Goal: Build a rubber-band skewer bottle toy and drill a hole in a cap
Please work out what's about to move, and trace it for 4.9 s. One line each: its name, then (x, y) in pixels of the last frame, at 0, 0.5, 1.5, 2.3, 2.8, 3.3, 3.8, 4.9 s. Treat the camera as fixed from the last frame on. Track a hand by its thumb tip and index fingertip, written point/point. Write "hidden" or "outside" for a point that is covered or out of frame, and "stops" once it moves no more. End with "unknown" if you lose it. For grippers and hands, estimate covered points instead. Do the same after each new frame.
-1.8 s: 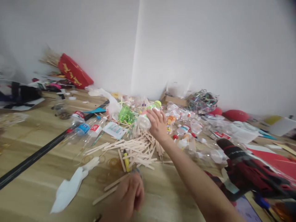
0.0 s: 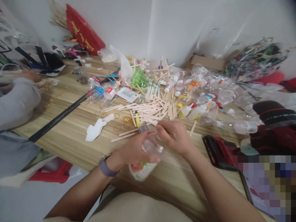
clear juice bottle with guava and grape label: (142, 156) (139, 167) (144, 124) (126, 131) (124, 130) (124, 131) (125, 130) (124, 122)
lime-green bottle cap: (157, 123) (163, 129) (177, 141) (155, 137) (162, 136) (169, 135) (176, 134) (203, 157)
small spool of wire: (144, 129) (144, 129) (144, 129) (144, 129) (144, 129) (134, 127) (166, 128) (190, 139)
right hand: (156, 127)/(166, 137) (166, 126)/(153, 134) (177, 130)/(170, 137) (148, 139)/(148, 132) (141, 134)/(134, 124) (137, 132)/(134, 126) (170, 135)/(168, 128) (189, 151)/(196, 137)

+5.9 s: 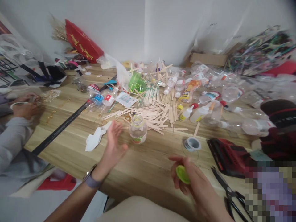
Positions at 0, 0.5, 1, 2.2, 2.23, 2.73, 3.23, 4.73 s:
clear juice bottle with guava and grape label: (138, 130) (138, 130) (139, 131) (135, 168) (135, 168) (140, 171) (141, 173) (148, 182)
lime-green bottle cap: (183, 175) (173, 165) (165, 157) stops
black scissors: (231, 195) (231, 195) (231, 195) (173, 178) (173, 178) (178, 179) (173, 179) (180, 172)
left hand: (130, 144)/(117, 121) (150, 157)/(140, 141) (148, 134)/(136, 123) (143, 164)/(141, 141) (144, 165)/(141, 141) (150, 168)/(148, 145) (151, 168)/(145, 145) (157, 172)/(149, 146)
right hand: (180, 154)/(168, 159) (170, 154)/(164, 153) (184, 175)/(181, 167) (163, 181)/(166, 158) (163, 181)/(166, 158) (168, 185)/(166, 159) (161, 180)/(160, 160) (174, 172)/(175, 155)

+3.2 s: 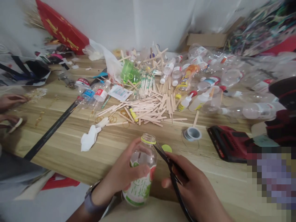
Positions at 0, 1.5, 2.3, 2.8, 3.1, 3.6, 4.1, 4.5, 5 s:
clear juice bottle with guava and grape label: (141, 171) (149, 180) (150, 179) (145, 173) (145, 174) (145, 175) (148, 180) (148, 173) (133, 152)
black scissors: (175, 176) (183, 168) (182, 174) (181, 170) (181, 171) (182, 169) (184, 170) (186, 172) (179, 167)
left hand: (151, 166)/(144, 140) (158, 169)/(148, 141) (158, 170)/(148, 140) (156, 162)/(143, 135) (157, 163)/(143, 136) (157, 165)/(145, 138) (160, 170)/(153, 142) (159, 168)/(147, 136) (129, 131)/(138, 136)
right hand: (163, 175)/(160, 155) (176, 167)/(176, 149) (169, 171)/(166, 157) (174, 166)/(173, 150) (174, 167)/(173, 150) (174, 166)/(174, 150) (172, 166)/(171, 151) (172, 172)/(167, 161) (164, 158)/(162, 152)

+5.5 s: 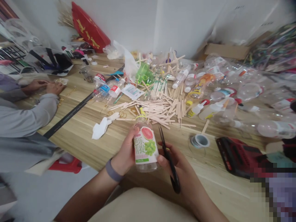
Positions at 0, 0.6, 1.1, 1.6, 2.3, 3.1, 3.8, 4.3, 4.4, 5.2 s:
clear juice bottle with guava and grape label: (145, 146) (145, 147) (145, 154) (146, 155) (146, 156) (146, 160) (145, 161) (146, 164) (148, 164) (151, 167)
black scissors: (170, 162) (170, 169) (177, 159) (176, 158) (183, 161) (189, 162) (180, 170) (182, 175) (184, 176) (197, 167)
left hand: (142, 128)/(145, 129) (139, 130)/(140, 123) (148, 133)/(145, 126) (153, 140)/(151, 129) (155, 143)/(152, 130) (158, 147)/(151, 132) (157, 153)/(149, 131) (158, 157)/(149, 134) (159, 158)/(149, 133) (163, 168)/(158, 142)
right hand: (157, 153)/(157, 145) (164, 166)/(160, 154) (170, 154)/(168, 143) (170, 155)/(168, 143) (172, 160)/(167, 148) (176, 165)/(169, 150) (162, 162)/(159, 154) (162, 169)/(160, 159) (165, 171)/(163, 159) (178, 155)/(176, 148)

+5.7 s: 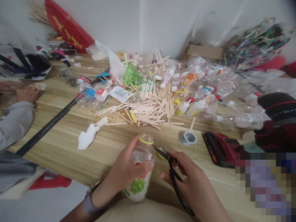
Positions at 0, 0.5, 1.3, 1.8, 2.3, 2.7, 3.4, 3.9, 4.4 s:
clear juice bottle with guava and grape label: (140, 168) (141, 172) (141, 174) (142, 170) (142, 165) (133, 171) (134, 176) (135, 177) (135, 165)
black scissors: (174, 172) (181, 172) (176, 175) (178, 175) (171, 170) (167, 167) (171, 171) (175, 170) (167, 165)
right hand: (162, 169)/(164, 156) (167, 174)/(165, 159) (161, 173)/(158, 165) (162, 172)/(160, 162) (159, 165)/(161, 151) (155, 164)/(155, 151) (158, 169)/(153, 155) (157, 172)/(154, 162) (153, 160)/(155, 150)

